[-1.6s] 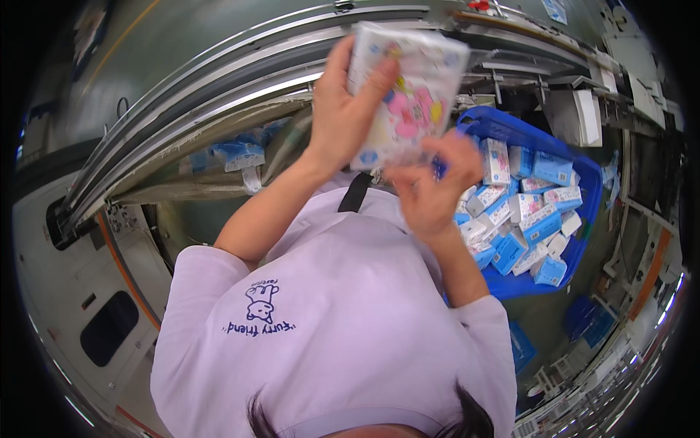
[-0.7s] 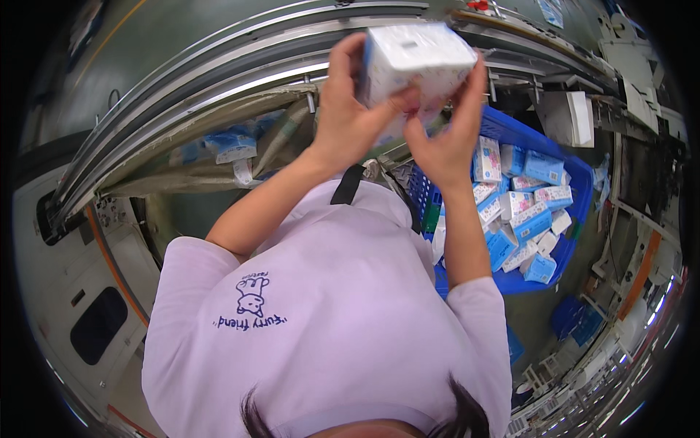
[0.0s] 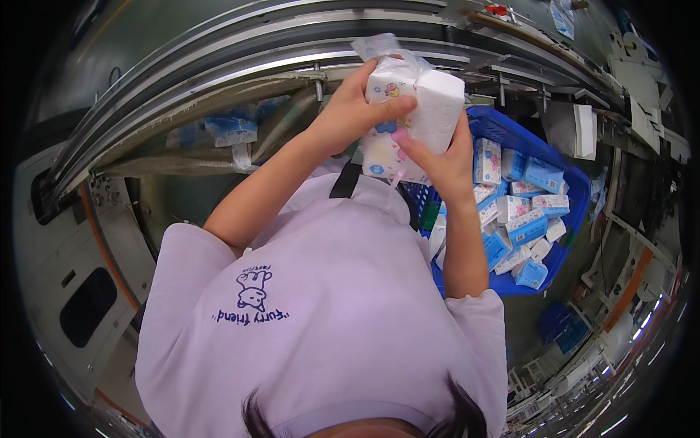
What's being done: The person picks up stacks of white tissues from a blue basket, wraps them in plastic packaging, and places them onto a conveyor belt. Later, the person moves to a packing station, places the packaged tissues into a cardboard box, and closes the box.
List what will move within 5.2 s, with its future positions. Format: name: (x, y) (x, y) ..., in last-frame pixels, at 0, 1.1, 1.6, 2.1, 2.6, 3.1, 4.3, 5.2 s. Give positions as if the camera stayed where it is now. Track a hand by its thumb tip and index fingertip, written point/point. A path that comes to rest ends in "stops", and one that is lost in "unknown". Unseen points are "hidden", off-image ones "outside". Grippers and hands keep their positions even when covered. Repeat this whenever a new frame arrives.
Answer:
white tissue stack: (421, 120) (435, 140) (440, 118) (406, 137) (403, 145) (402, 150) (441, 119) (412, 60)
thin bunch of white tissues: (584, 131) (584, 131) (584, 131) (579, 123) (581, 122) (585, 129) (591, 168) (450, 79)
left hand: (411, 90)/(409, 75) (397, 145)/(407, 87) (442, 120)/(432, 97) (410, 139)/(396, 115) (408, 143)/(391, 120) (407, 149)/(388, 123) (444, 115)/(421, 90) (424, 95)/(390, 57)
right hand: (418, 128)/(433, 100) (450, 141)/(453, 111) (553, 132)/(552, 128) (578, 135)/(580, 136) (578, 135)/(581, 135) (584, 135)/(584, 135) (597, 197)/(600, 182) (436, 120)/(445, 92)

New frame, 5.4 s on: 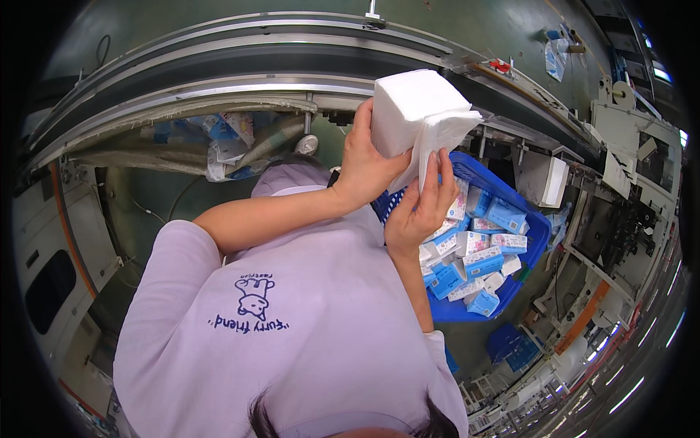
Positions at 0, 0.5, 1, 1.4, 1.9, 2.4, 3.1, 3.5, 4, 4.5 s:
white tissue stack: (408, 112) (410, 121) (414, 131) (422, 136) (414, 170) (396, 112) hidden hidden hidden hidden
thin bunch of white tissues: (441, 140) (440, 155) (441, 156) (442, 159) hidden hidden hidden hidden hidden hidden
white tissue stack: (459, 199) (459, 199) (459, 199) (459, 199) (459, 199) (459, 199) (485, 222) (447, 217) (412, 186) (389, 154)
printed plastic wrapper: hidden hidden hidden hidden hidden hidden (483, 221) (443, 227) (409, 193) (435, 159)
left hand: (412, 149)/(387, 104) (410, 157)/(386, 110) (418, 163)/(393, 120) (416, 178)/(396, 128) (367, 118)/(377, 131) (379, 91)/(378, 78) (406, 66)/(399, 52) (464, 218)/(464, 163) (413, 164)/(401, 121) (400, 148)/(387, 96)
right hand: (420, 178)/(433, 153) (422, 190)/(436, 163) (420, 191)/(436, 163) (418, 188)/(436, 163) (413, 210)/(457, 193) (464, 200)/(465, 187) (480, 243)/(478, 225) (465, 223)/(501, 220) (398, 209)/(411, 215) (452, 150)/(459, 139)

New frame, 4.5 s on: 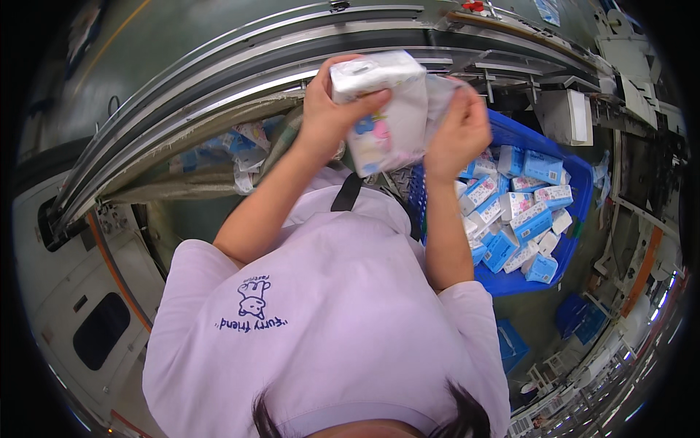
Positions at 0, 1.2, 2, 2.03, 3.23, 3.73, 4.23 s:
white tissue stack: (383, 109) (412, 113) (330, 18) (331, 18) hidden hidden hidden
printed plastic wrapper: (432, 104) (208, 156) hidden hidden hidden hidden hidden
white tissue stack: hidden hidden hidden hidden (430, 147) (388, 80) (383, 164)
printed plastic wrapper: hidden hidden hidden hidden (429, 158) (391, 89) (390, 152)
left hand: (388, 98)/(365, 59) (195, 160)/(198, 161) (299, 22)/(310, 24) (302, 19)/(313, 24) (446, 132)/(436, 101) (409, 111)/(360, 55) (346, 119)/(395, 94)
right hand: (448, 91)/(453, 80) (456, 100)/(421, 86) (484, 161)/(493, 155) (478, 172)/(491, 171) (452, 136)/(472, 129) (400, 106)/(453, 57) (399, 87)/(390, 87)

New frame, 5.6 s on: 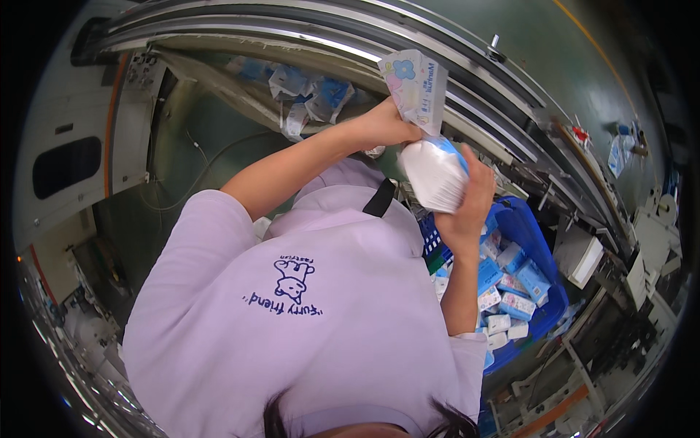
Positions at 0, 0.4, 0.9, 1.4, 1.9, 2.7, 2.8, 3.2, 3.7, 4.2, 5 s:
white tissue stack: (434, 173) (350, 191) (480, 170) (483, 191) (500, 215) (492, 209) (490, 208) (497, 193) (484, 156) (494, 131) (492, 155)
printed plastic wrapper: (416, 93) (371, 114) (329, 95) hidden hidden hidden hidden hidden hidden hidden hidden
thin bunch of white tissues: (587, 261) (587, 261) (587, 261) (587, 261) (590, 254) (590, 261) (591, 267) (617, 287) (523, 175) (521, 162) (510, 155)
left hand: (422, 136)/(433, 130) (380, 151)/(389, 149) (317, 100)/(320, 83) (466, 162)/(472, 151) (478, 201)/(471, 175) (460, 189)/(451, 165) (458, 190)/(450, 164) (482, 185)/(476, 162) (498, 171)/(482, 134) (498, 168)/(481, 118) (492, 159)/(483, 132)
right hand: (430, 190)/(453, 150) (373, 203)/(361, 177) (517, 184)/(500, 162) (500, 208)/(522, 187) (582, 259)/(584, 263) (591, 277)/(591, 278) (594, 290)/(595, 289) (604, 305)/(609, 304) (522, 219)/(539, 207) (494, 194)/(514, 171) (463, 203)/(508, 179)

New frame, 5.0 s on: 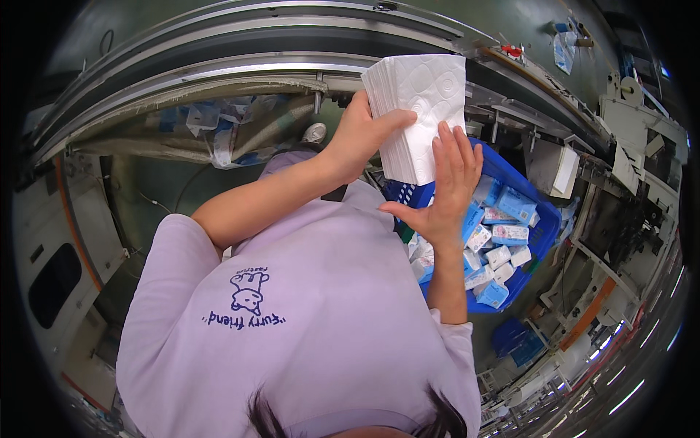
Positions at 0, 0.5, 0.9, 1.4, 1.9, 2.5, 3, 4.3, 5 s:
white tissue stack: (416, 115) (426, 172) outside (388, 41) (552, 123) hidden hidden hidden hidden
white tissue stack: (464, 223) (464, 223) (458, 222) (509, 217) (432, 117) (395, 129) (420, 130) (278, 191) (316, 27)
printed plastic wrapper: hidden hidden (457, 221) (498, 219) (433, 129) (417, 156) (400, 144) (331, 176) (253, 146)
left hand: (414, 122)/(398, 93) (396, 131)/(404, 113) outside (357, 23)/(348, 26) (441, 109)/(429, 83) (384, 168)/(403, 111) (404, 142)/(412, 80) (246, 191)/(257, 150) (281, 18)/(290, 19)
right hand: (401, 178)/(438, 139) (429, 187)/(436, 159) (452, 226)/(466, 233) (474, 228)/(500, 223) (412, 189)/(436, 170) (444, 114)/(434, 110) (400, 150)/(455, 123) (307, 166)/(300, 103) (269, 153)/(264, 146)

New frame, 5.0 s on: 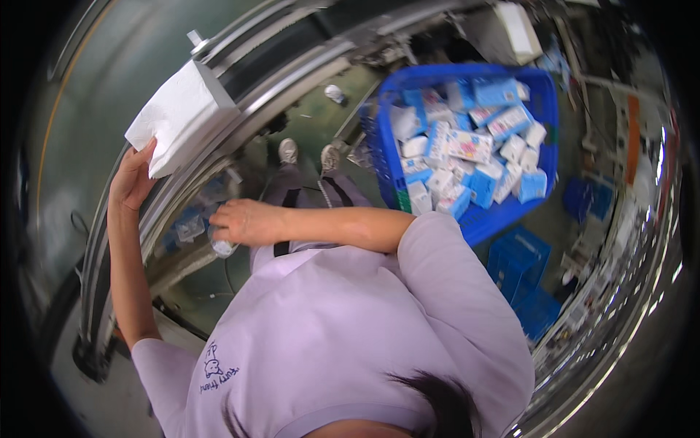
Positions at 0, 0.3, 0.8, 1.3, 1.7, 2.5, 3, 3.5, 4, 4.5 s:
white tissue stack: (183, 117) (239, 69) hidden hidden hidden hidden hidden hidden hidden hidden
white tissue stack: (440, 141) (440, 141) (446, 136) (382, 198) (222, 158) (247, 186) (262, 226) (268, 160) (274, 149) (342, 180)
printed plastic wrapper: hidden hidden (447, 136) (392, 213) (238, 169) (260, 210) (223, 189) hidden hidden hidden
left hand: (153, 143)/(162, 130) (194, 106)/(195, 115) (374, 175)/(384, 127) (397, 179)/(371, 134) (192, 157)/(166, 145) (260, 238)/(211, 177) (190, 201)/(209, 190) (202, 221)/(200, 205) (270, 180)/(233, 148) (327, 189)/(320, 143)
right hand: (237, 233)/(229, 231) (446, 136)/(463, 129) (460, 156)/(484, 128) (399, 173)/(419, 155) (329, 221)/(324, 217) (273, 171)/(259, 131) (268, 217)/(241, 190) (287, 123)/(259, 121) (322, 200)/(327, 141) (362, 203)/(350, 123)

